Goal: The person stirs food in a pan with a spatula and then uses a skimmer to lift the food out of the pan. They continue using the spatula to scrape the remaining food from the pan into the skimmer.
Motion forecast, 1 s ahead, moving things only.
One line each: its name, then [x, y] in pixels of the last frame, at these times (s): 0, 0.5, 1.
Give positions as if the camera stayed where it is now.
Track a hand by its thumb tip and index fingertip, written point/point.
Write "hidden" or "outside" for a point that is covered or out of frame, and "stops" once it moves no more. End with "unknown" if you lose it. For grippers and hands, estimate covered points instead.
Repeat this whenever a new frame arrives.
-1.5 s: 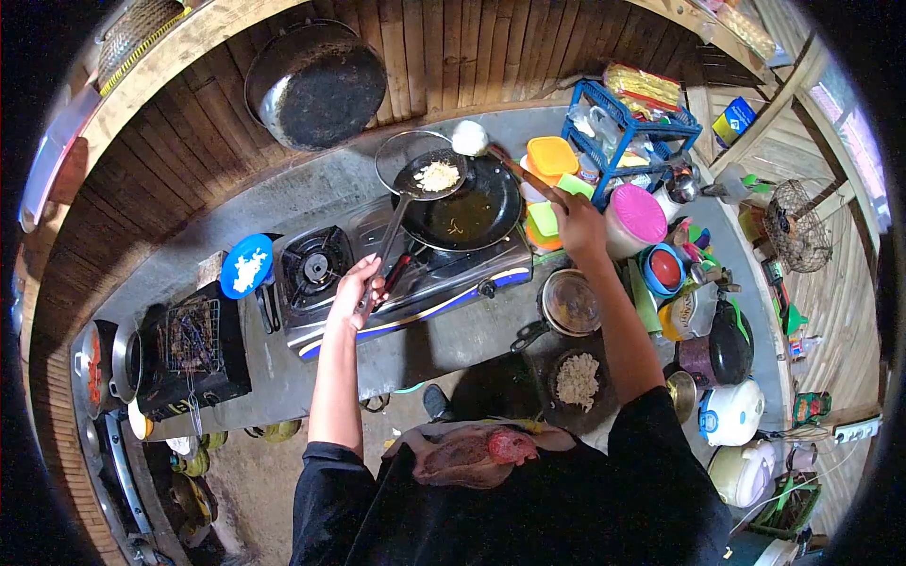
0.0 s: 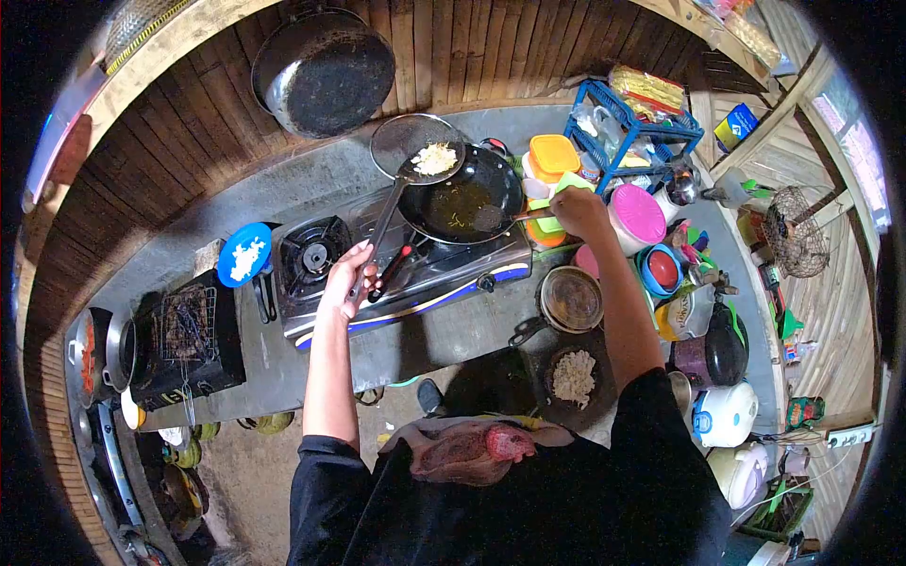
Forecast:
metal spatula with wooden handle: [524, 215] [499, 225] [483, 197]
right hand: [556, 202]/[559, 204] [533, 208]/[537, 211] [509, 208]/[511, 208]

